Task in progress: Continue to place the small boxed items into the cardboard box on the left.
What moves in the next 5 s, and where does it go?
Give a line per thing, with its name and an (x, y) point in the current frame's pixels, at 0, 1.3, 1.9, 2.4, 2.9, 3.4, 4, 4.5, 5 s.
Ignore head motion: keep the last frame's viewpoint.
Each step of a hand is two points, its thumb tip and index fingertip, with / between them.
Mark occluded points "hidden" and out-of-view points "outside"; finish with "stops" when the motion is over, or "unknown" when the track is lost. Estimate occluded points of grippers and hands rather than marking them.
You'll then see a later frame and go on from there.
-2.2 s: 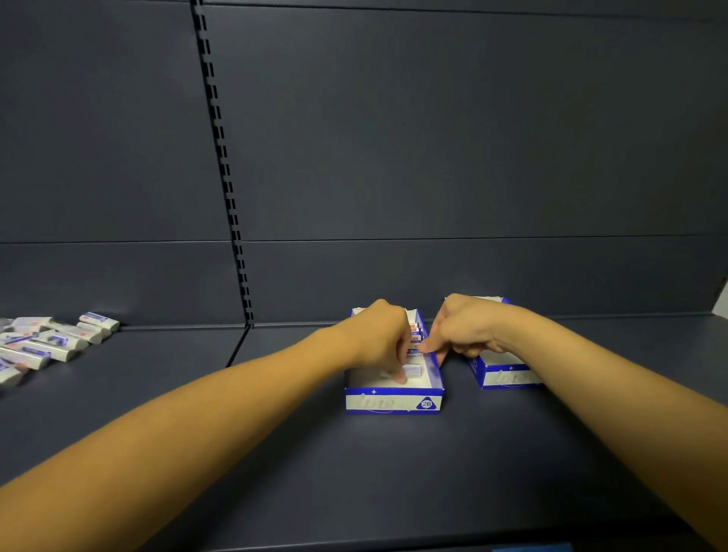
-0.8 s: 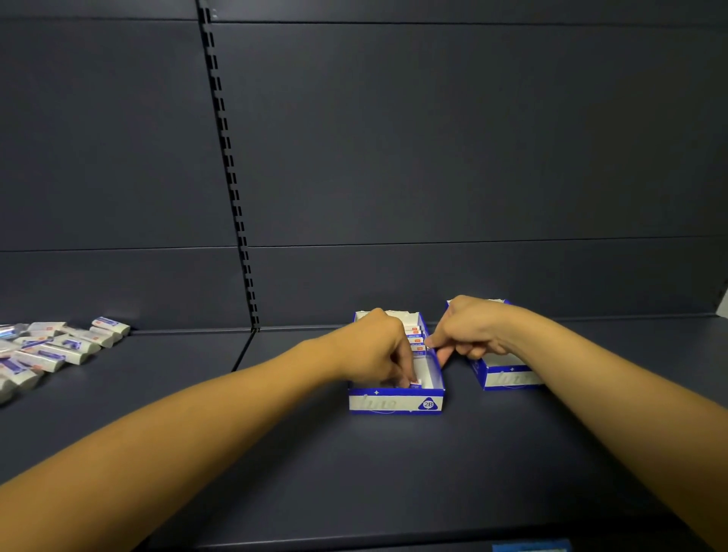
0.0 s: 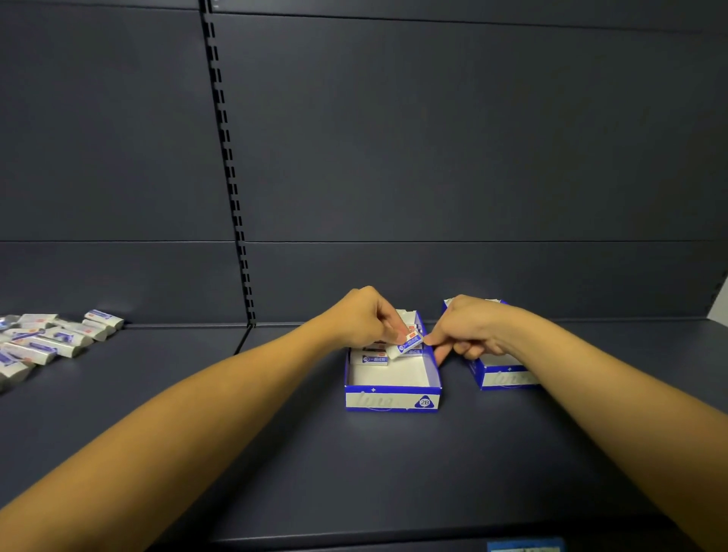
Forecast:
left hand: (401, 337)/(404, 334) (383, 356)/(376, 350) (381, 332)/(372, 320) (212, 334)/(215, 338) outside outside outside outside outside
right hand: (431, 342)/(437, 348) (431, 341)/(439, 344) (426, 328)/(441, 338) (371, 319)/(380, 319) (224, 396)/(227, 398) outside outside/(0, 321) outside outside

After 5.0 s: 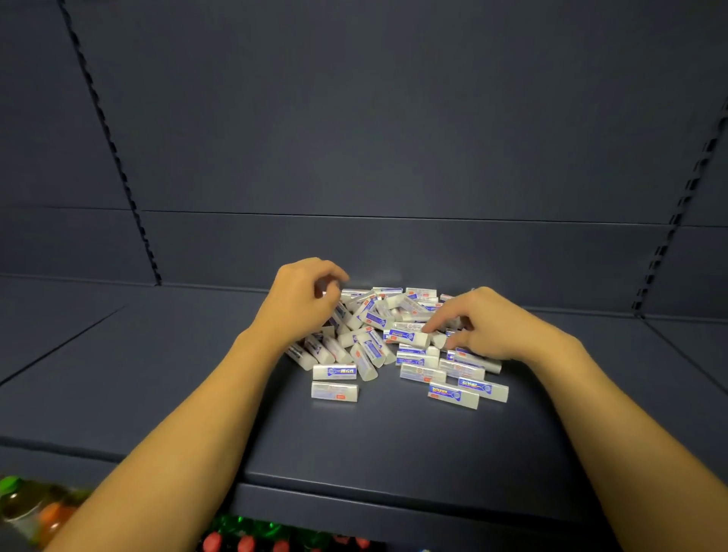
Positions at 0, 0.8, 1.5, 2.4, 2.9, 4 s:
small white and blue boxed item: (334, 372) (334, 372) (364, 316) (710, 355) outside outside
small white and blue boxed item: (406, 337) (443, 284) (459, 290) outside outside outside
left hand: (329, 286)/(346, 283) (334, 340)/(336, 344) (353, 325)/(352, 312) (700, 368)/(695, 352) outside outside
right hand: (445, 343)/(423, 331) (440, 285)/(436, 276) (460, 291)/(454, 284) outside outside outside

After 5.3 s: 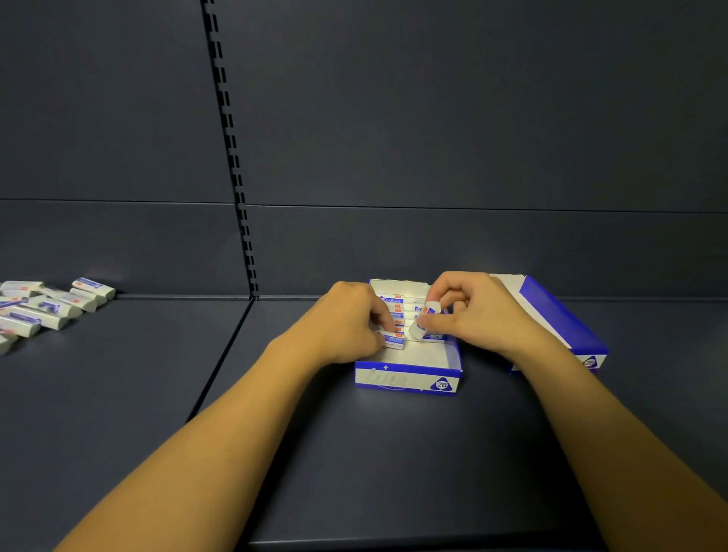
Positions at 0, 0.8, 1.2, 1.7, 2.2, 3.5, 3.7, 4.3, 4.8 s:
small white and blue boxed item: (424, 320) (423, 336) (416, 345) (415, 343) (419, 341) hidden hidden hidden hidden
left hand: (382, 335)/(393, 327) (383, 335)/(387, 327) (382, 336)/(388, 327) (384, 335)/(387, 323) (388, 338)/(390, 328) (155, 323)/(153, 332) (12, 336)/(11, 337) outside outside
right hand: (416, 319)/(428, 304) (420, 337)/(431, 325) (417, 343)/(418, 332) (414, 340)/(417, 333) (421, 339)/(419, 330) (348, 294)/(342, 288) (261, 300)/(259, 294) outside outside

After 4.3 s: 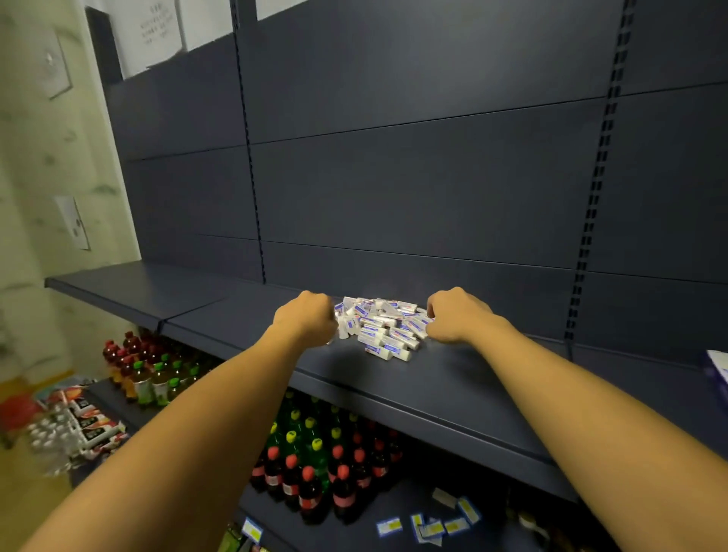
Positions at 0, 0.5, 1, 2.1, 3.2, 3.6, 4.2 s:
small white and blue boxed item: hidden (316, 307) (315, 306) (307, 297) (377, 309) (472, 330) (621, 367)
small white and blue boxed item: hidden hidden hidden (316, 317) (404, 319) (512, 357) outside
left hand: (325, 321)/(324, 327) (292, 308)/(298, 310) (307, 299)/(312, 301) (299, 298)/(299, 295) (363, 297)/(367, 301) (451, 316)/(455, 321) (599, 355)/(602, 360)
right hand: (438, 328)/(436, 322) (372, 298)/(371, 295) (345, 301)/(337, 296) (317, 316)/(323, 312) (407, 323)/(406, 318) (518, 364)/(519, 358) outside

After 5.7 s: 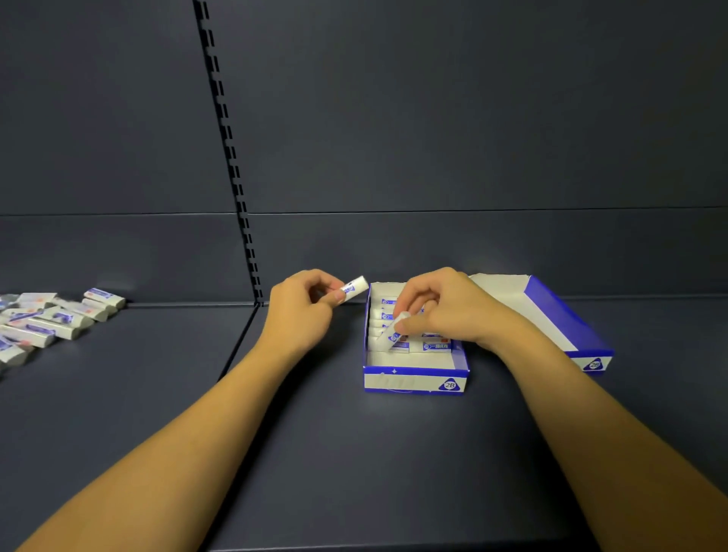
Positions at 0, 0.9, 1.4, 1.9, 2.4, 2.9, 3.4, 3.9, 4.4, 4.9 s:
small white and blue boxed item: (353, 289) (362, 296) (361, 296) (363, 296) (376, 275) (418, 291) (432, 345) (428, 353) stops
small white and blue boxed item: (394, 332) (388, 354) (385, 358) (382, 357) (390, 357) stops
left hand: (337, 293)/(343, 293) (346, 299)/(353, 296) (346, 300)/(352, 298) (348, 300)/(355, 297) (365, 280)/(370, 278) (370, 297)/(375, 290) (380, 321)/(382, 302) (378, 323)/(381, 303) (392, 354)/(382, 315) (392, 355)/(387, 322)
right hand: (395, 331)/(397, 318) (387, 347)/(400, 341) (386, 353)/(392, 341) (381, 350)/(390, 341) (386, 299)/(391, 283) (425, 296)/(426, 298) (431, 339)/(427, 335) (430, 346)/(429, 342) (427, 345)/(432, 345) (428, 352)/(432, 349)

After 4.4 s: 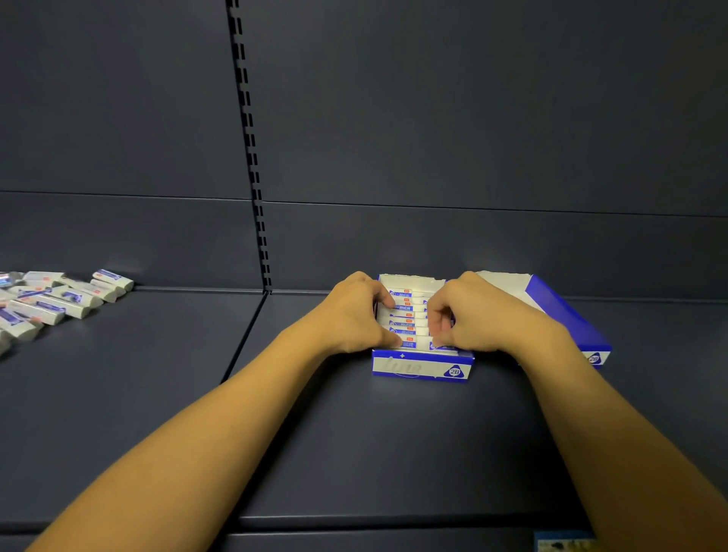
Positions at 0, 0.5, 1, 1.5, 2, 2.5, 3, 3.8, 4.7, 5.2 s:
left hand: (401, 342)/(391, 306) (401, 343)/(396, 312) (402, 339)/(402, 328) (396, 319)/(394, 317) (353, 284)/(363, 288) (53, 310)/(46, 331) outside outside outside outside
right hand: (435, 335)/(441, 335) (436, 342)/(440, 338) (435, 344)/(441, 339) (432, 341)/(439, 333) (425, 290)/(426, 297) (243, 333)/(247, 327) outside outside (0, 284)/outside outside

